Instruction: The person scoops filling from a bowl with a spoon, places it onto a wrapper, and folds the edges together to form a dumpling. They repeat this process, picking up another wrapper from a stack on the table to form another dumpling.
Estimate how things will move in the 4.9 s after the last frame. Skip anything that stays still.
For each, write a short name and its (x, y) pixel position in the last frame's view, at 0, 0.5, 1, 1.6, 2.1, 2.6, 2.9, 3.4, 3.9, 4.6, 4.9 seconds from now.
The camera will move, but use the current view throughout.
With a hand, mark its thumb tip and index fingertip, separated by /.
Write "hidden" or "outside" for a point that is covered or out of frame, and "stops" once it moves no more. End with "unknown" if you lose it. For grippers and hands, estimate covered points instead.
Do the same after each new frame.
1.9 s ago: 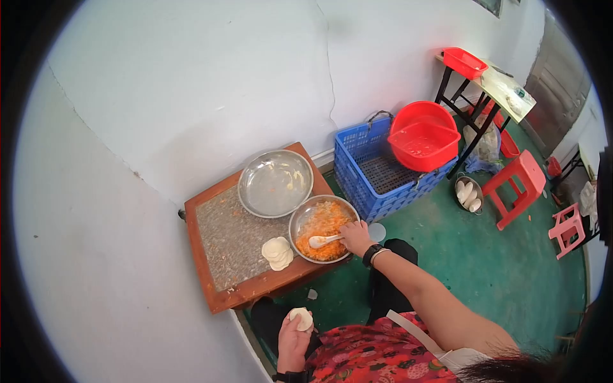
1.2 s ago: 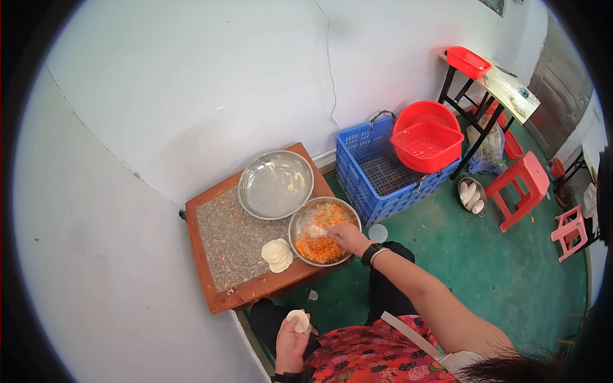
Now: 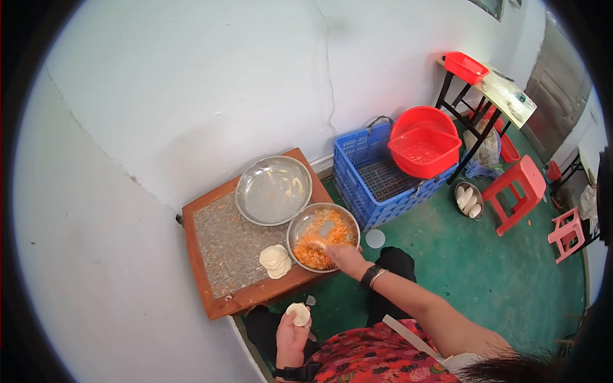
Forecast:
white ceramic soup spoon: (320, 245) (324, 242) (329, 243) (346, 231) (321, 238) (313, 229) (328, 240) (345, 228) (325, 243) (330, 246) (325, 255)
round dumpling wrapper: (299, 314) (297, 315) (298, 315) (297, 314) (294, 316) (293, 318) (295, 317) (293, 313) (297, 309) (314, 267) (317, 261)
left hand: (293, 312)/(294, 305) (291, 313)/(293, 305) (293, 313)/(294, 306) (292, 313)/(294, 306) (288, 315)/(290, 308) (287, 317)/(288, 310) (291, 316)/(292, 308) (289, 312)/(290, 305) (289, 307)/(293, 301) (307, 265)/(311, 259) (309, 256)/(315, 250)
right hand: (328, 253)/(332, 254) (331, 248)/(336, 253) (337, 251)/(342, 253) (349, 236)/(353, 239) (328, 248)/(332, 249) (325, 235)/(324, 232) (343, 249)/(340, 246) (349, 236)/(352, 237) (332, 250)/(335, 250) (343, 249)/(340, 256) (341, 267)/(339, 262)

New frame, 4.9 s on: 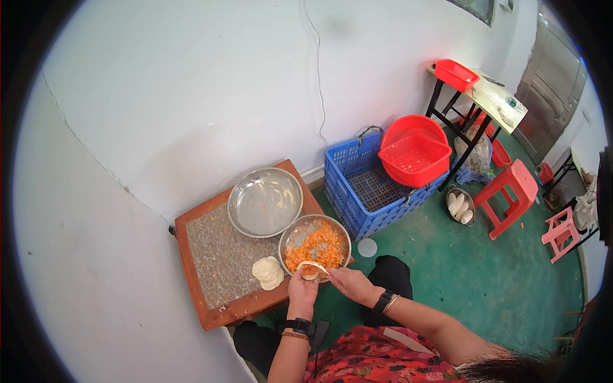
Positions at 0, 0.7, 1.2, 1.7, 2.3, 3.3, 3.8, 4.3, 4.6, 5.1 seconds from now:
white ceramic soup spoon: (317, 266) (326, 255) stops
round dumpling wrapper: (309, 272) (306, 270) (311, 280) (315, 285) (315, 292) (312, 294) (313, 294) (313, 298) stops
left hand: (301, 267)/(306, 261) (299, 266)/(301, 262) (303, 276)/(309, 269) (306, 285)/(313, 274) (308, 288)/(314, 280) (318, 296)/(314, 282) (313, 298)/(311, 287) (310, 301)/(310, 293) (312, 303)/(311, 294) (316, 305)/(315, 295)
right hand: (333, 278)/(331, 274) (334, 260)/(336, 260) (328, 281)/(322, 262) (326, 293)/(319, 280) (328, 298)/(322, 286) (322, 291)/(319, 288) (322, 294)/(312, 284) (323, 295)/(317, 292) stops

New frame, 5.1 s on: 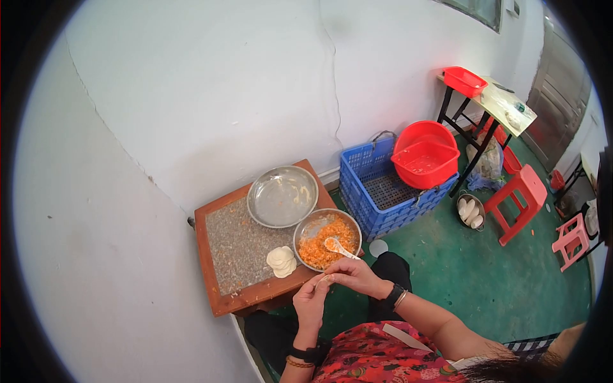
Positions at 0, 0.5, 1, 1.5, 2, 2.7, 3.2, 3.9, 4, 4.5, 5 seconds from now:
round dumpling wrapper: (325, 279) (325, 278) (326, 279) (322, 281) (322, 281) (325, 282) (324, 283) (322, 284) (323, 285) (309, 286) (303, 288)
left hand: (325, 282)/(324, 274) (325, 283)/(322, 274) (328, 283)/(323, 272) (328, 284)/(324, 275) (327, 284)/(315, 274) (330, 286)/(314, 271) (331, 285)/(315, 270) (330, 287)/(312, 270) (330, 287)/(312, 270) (320, 285)/(301, 267) (311, 287)/(293, 271)
right hand: (331, 276)/(327, 272) (333, 273)/(330, 268) (333, 274)/(331, 272) (330, 277)/(326, 272) (330, 279)/(324, 272) (331, 279)/(328, 276) (329, 282)/(329, 280) (329, 286)/(324, 279) (329, 285)/(327, 280) (319, 286)/(313, 278) (312, 288)/(306, 278)

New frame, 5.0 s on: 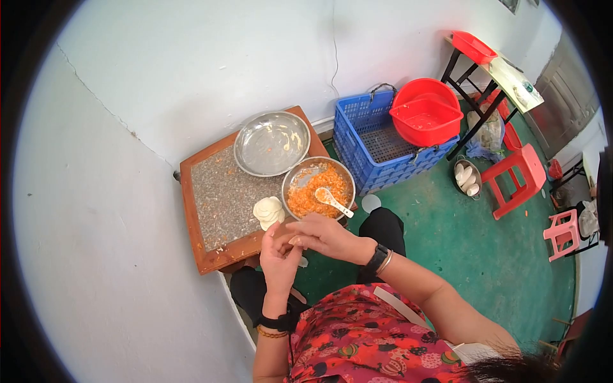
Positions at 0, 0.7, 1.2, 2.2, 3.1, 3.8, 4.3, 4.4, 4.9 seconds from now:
round dumpling wrapper: (289, 243) (299, 237) (300, 236) (305, 239) (302, 242) (307, 244) stops
left hand: (299, 242)/(279, 223) (286, 239)/(290, 233) (289, 239)/(291, 232) (301, 241)/(301, 232) (303, 242)/(304, 235) (304, 242)/(306, 236) unknown
right hand: (299, 244)/(293, 232) (310, 235)/(302, 228) (312, 233)/(306, 229) (313, 238)/(308, 233) (318, 239)/(313, 233) (322, 244)/(318, 240) (327, 238)/(320, 236) stops

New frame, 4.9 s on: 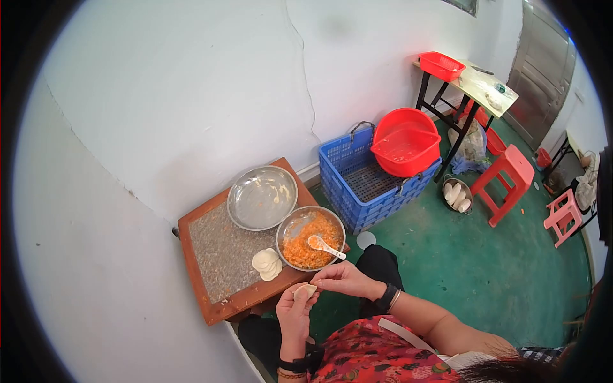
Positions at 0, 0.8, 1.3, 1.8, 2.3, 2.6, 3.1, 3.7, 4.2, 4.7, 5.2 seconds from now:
round dumpling wrapper: (306, 291) (307, 293) (309, 293) (310, 294) (310, 294) (310, 295) (311, 293) (315, 295) (315, 296) (324, 294) (322, 289)
left hand: (302, 290)/(305, 284) (305, 291)/(307, 286) (308, 290)/(309, 285) (307, 292)/(308, 286) (308, 291)/(309, 286) (309, 291)/(310, 286) (307, 293)/(308, 287) (310, 293)/(313, 288) (311, 294)/(311, 289) (323, 289)/(323, 284) (316, 289)/(315, 283)
right hand: (320, 283)/(312, 283) (321, 289)/(314, 287) (321, 289)/(320, 286) (322, 286)/(314, 286) (322, 289)/(316, 286) (323, 291)/(317, 287) (322, 288)/(318, 284) (323, 286)/(316, 287) (324, 289)/(318, 289) (334, 293)/(335, 290) (332, 284)/(324, 281)

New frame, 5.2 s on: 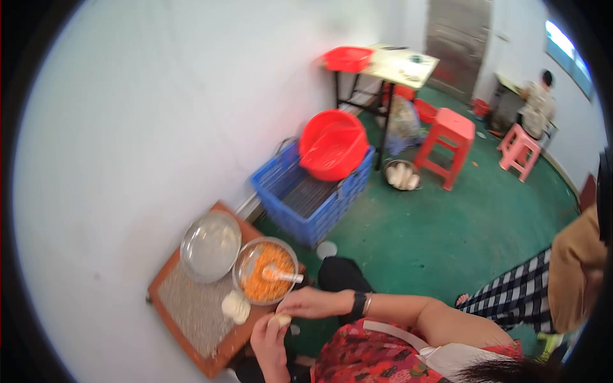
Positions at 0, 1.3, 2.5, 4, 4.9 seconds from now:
round dumpling wrapper: (281, 320) (280, 332) stops
left hand: (276, 321)/(273, 315) (280, 332)/(273, 322) (269, 332)/(262, 324) (278, 331)/(266, 322) (272, 331)/(267, 322)
right hand: (287, 313)/(280, 312) (285, 325)/(281, 326) (283, 321)/(277, 323) (285, 325)/(281, 321) (282, 320)/(276, 322)

